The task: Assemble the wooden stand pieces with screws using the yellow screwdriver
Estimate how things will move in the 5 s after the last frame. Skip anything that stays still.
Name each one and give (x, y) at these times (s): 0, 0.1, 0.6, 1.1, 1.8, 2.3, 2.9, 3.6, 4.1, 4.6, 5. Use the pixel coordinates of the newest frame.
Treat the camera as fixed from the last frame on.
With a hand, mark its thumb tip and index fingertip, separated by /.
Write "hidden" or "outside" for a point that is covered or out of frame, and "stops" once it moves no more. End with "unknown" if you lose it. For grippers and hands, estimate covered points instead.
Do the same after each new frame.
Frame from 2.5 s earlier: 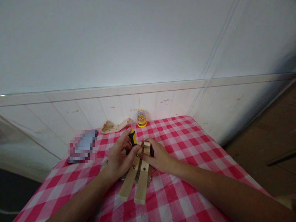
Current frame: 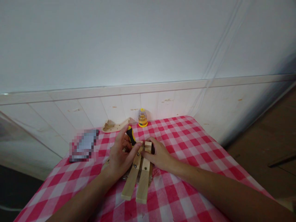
yellow and black screwdriver: (132, 137) (131, 137) (132, 137) (132, 138) (136, 139) (135, 139) (130, 135) (120, 150) (119, 152) (111, 150) (119, 155)
left hand: (137, 142)/(127, 124) (137, 141)/(127, 124) (137, 142)/(128, 125) (137, 143)/(127, 127) (138, 146)/(132, 130) (137, 146)/(130, 128) (135, 139)/(127, 124) (127, 155)/(123, 151) (125, 156)/(121, 152) (118, 153)/(113, 152) (126, 160)/(123, 155)
right hand: (141, 152)/(143, 146) (141, 152)/(143, 146) (139, 153)/(143, 148) (139, 152)/(143, 149) (139, 152)/(142, 148) (139, 152)/(143, 148) (137, 160)/(144, 147) stops

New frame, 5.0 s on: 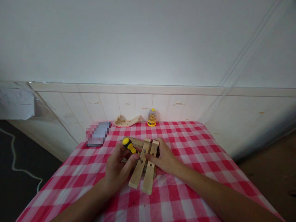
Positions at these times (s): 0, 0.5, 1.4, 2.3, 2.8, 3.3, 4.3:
yellow and black screwdriver: (130, 147) (133, 147) (142, 146) (136, 146) (136, 147) (138, 146) (140, 146)
left hand: (136, 153)/(134, 148) (137, 153)/(136, 148) (142, 152)/(145, 154) (141, 153)/(137, 151) (143, 155)/(136, 152) (144, 154)/(139, 154) (144, 156)/(138, 155)

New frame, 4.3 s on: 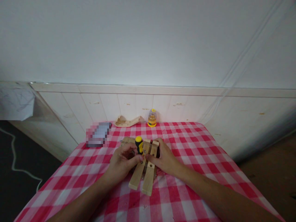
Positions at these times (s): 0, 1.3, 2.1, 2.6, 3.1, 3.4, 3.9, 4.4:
yellow and black screwdriver: (140, 147) (135, 145) (138, 146) (136, 144) (138, 147) (137, 146) (130, 141) (136, 145)
left hand: (144, 156)/(138, 156) (142, 154)/(137, 150) (143, 156)/(139, 153) (142, 153)/(137, 135) (141, 155)/(136, 135) (139, 154)/(136, 134) (136, 149)/(120, 128) (140, 153)/(132, 133)

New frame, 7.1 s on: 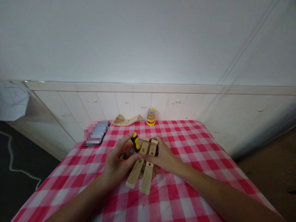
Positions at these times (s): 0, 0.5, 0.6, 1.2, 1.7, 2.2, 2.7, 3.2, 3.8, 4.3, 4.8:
yellow and black screwdriver: (136, 143) (135, 143) (134, 143) (137, 145) (137, 145) (136, 144) (135, 143) (135, 143) (121, 134) (124, 134) (127, 137)
left hand: (139, 153)/(131, 133) (137, 152)/(129, 133) (138, 152)/(129, 134) (140, 154)/(134, 136) (139, 153)/(134, 136) (138, 151)/(133, 134) (138, 150)/(132, 134) (138, 151)/(132, 134) (128, 136)/(125, 132) (130, 139)/(127, 139) (133, 142)/(131, 141)
right hand: (142, 156)/(151, 145) (143, 156)/(150, 145) (142, 156)/(151, 145) (143, 157)/(148, 145) (142, 156)/(150, 144) (142, 156)/(151, 144) (144, 156)/(150, 144) (144, 155)/(151, 144) (147, 150)/(149, 145) (151, 139)/(152, 143) (152, 140)/(153, 143)

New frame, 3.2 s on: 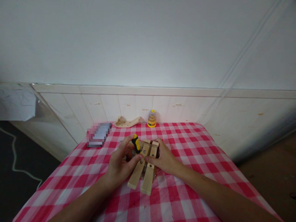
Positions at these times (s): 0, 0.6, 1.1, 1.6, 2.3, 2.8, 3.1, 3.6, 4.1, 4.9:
yellow and black screwdriver: (136, 145) (122, 135) (125, 136) (128, 139) (126, 141) (125, 141) (133, 131) (147, 129) (174, 137) (177, 145)
wooden stand assembly with two legs: (141, 162) (142, 158) (143, 158) (142, 160) (143, 158) (142, 156) (142, 156) (142, 156) (142, 154) (149, 173)
left hand: (139, 153)/(133, 136) (130, 138)/(127, 134) (132, 141)/(129, 140) (134, 143)/(132, 143) (133, 142)/(130, 143) (133, 142)/(131, 144) (139, 136)/(138, 134) (149, 138)/(149, 136) (139, 139)/(139, 143) (144, 149)/(145, 155)
right hand: (145, 157)/(151, 146) (147, 152)/(150, 147) (152, 141)/(153, 145) (152, 142)/(154, 145) (158, 149)/(156, 145) (214, 196)/(212, 185) (187, 157)/(183, 151) (146, 131)/(147, 130) (176, 132)/(175, 136) (183, 136)/(178, 142)

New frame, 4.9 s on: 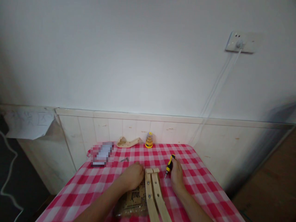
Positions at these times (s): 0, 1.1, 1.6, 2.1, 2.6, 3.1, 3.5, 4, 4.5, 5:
yellow and black screwdriver: (170, 165) (165, 163) (163, 162) (153, 168) (150, 170) stops
wooden stand assembly with two legs: (145, 195) (142, 201) (142, 200) (142, 200) stops
left hand: (142, 169)/(142, 175) (140, 171)/(141, 174) (140, 176)/(146, 174) (144, 176)/(144, 178) stops
right hand: (174, 157)/(171, 162) (165, 161)/(167, 157) (165, 164)/(170, 154) (154, 169)/(157, 158) (152, 171)/(153, 159) (148, 173)/(147, 159) (149, 172)/(150, 158) stops

